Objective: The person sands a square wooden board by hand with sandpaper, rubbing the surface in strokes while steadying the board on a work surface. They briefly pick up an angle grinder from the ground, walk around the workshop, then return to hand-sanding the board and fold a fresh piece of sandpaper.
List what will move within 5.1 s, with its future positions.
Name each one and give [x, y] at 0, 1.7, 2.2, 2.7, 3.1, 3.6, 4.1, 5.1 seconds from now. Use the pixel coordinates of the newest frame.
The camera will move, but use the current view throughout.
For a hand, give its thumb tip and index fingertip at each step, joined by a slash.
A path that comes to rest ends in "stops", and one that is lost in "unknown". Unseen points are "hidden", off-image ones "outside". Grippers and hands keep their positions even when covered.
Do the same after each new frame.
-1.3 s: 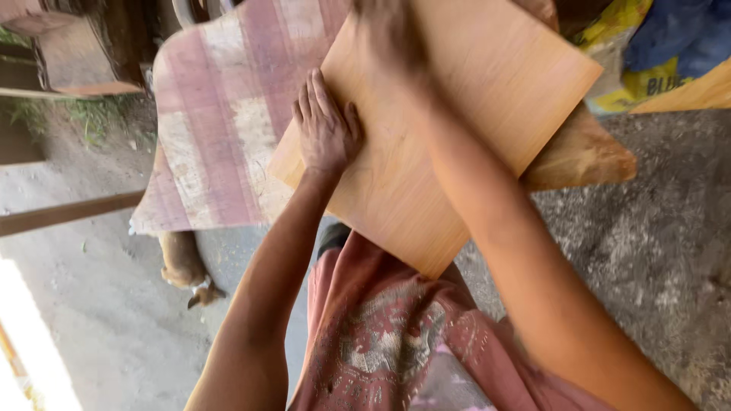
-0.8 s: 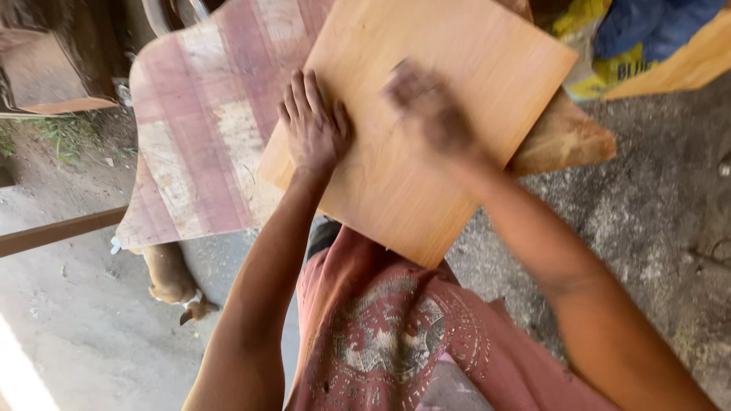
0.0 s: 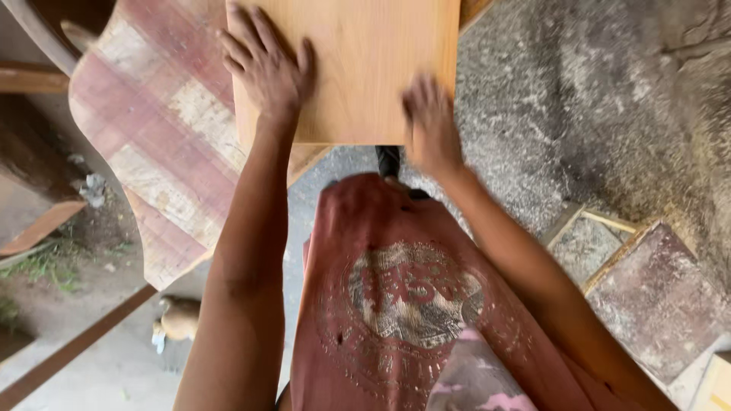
square wooden board: [346, 40] [340, 5] [343, 1] [335, 14] [342, 2] [392, 4] outside outside
dark worn sandpaper piece: [410, 105] [395, 39] [414, 7] [418, 93] [421, 154] [500, 15] [451, 10] outside
left hand: [308, 32]/outside [303, 39]/[243, 4] [305, 39]/[246, 5] [300, 37]/[242, 3] [260, 52]/[227, 64] [405, 142]/[402, 136] outside [338, 104]/[303, 80]
right hand: [408, 108]/[406, 77] [390, 32]/outside [403, 22]/outside outside [412, 153]/[408, 123] [475, 29]/outside [430, 82]/[416, 63] [343, 28]/[349, 28]

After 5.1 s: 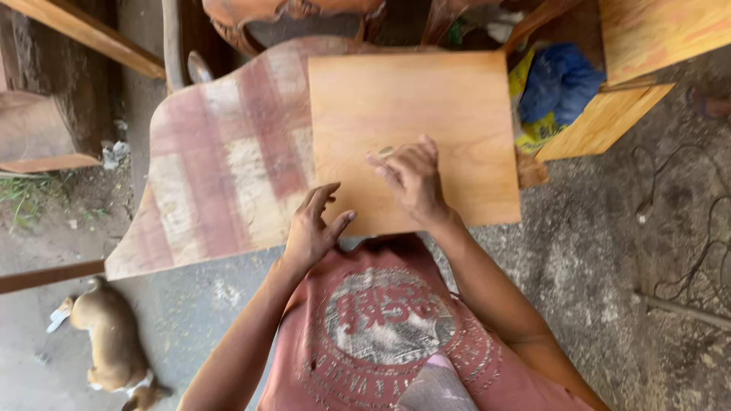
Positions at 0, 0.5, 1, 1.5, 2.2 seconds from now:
dark worn sandpaper piece: [386, 152] [387, 162] [389, 172] [390, 183] hidden
light gray sandpaper piece: hidden hidden outside [451, 138] [375, 251]
left hand: [351, 215]/[335, 186] [383, 187]/[363, 167] [370, 206]/[349, 193] [389, 180]/[384, 188] [377, 258]/[351, 265]

